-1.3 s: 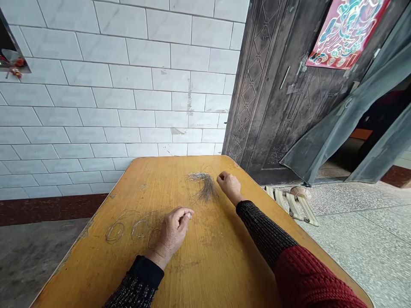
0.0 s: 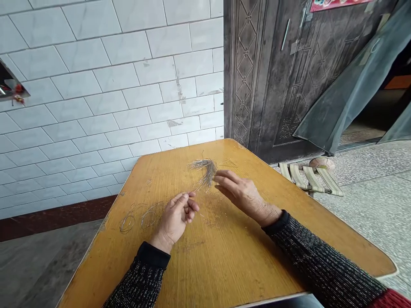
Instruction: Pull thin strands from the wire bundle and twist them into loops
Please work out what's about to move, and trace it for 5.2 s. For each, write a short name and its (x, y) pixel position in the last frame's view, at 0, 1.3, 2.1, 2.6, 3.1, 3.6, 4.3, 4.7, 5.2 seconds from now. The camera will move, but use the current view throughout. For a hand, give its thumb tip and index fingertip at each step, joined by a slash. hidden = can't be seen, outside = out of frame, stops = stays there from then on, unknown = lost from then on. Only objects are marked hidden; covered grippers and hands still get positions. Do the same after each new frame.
thin wire strand: (197, 187) (186, 181) (199, 190) (200, 193) (201, 199) (203, 199) (196, 196) (195, 193) (193, 193)
left hand: (189, 195)/(194, 197) (193, 198)/(191, 199) (197, 202)/(199, 197) (197, 203)/(201, 197) (200, 203)/(204, 204) (202, 206)/(205, 210) (200, 205)/(201, 208) (200, 204)/(200, 204) (199, 203)/(199, 205)
right hand: (221, 185)/(214, 180) (214, 184)/(212, 193) (211, 197)/(203, 197) (213, 201)/(204, 200) (210, 205)/(208, 205) (211, 205)/(209, 207) (202, 200)/(206, 205) (204, 197)/(205, 205) (205, 198)/(208, 204)

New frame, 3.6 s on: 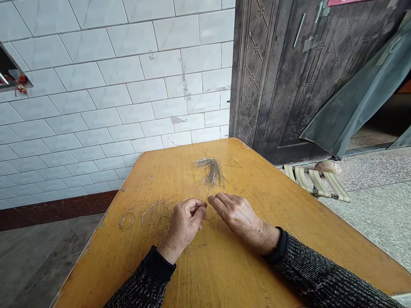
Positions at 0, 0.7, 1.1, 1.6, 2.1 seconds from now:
thin wire strand: (206, 199) (199, 196) stops
right hand: (215, 206)/(213, 207) (206, 201)/(210, 206) (208, 198)/(208, 206) (209, 198)/(211, 205) (212, 195)/(218, 204)

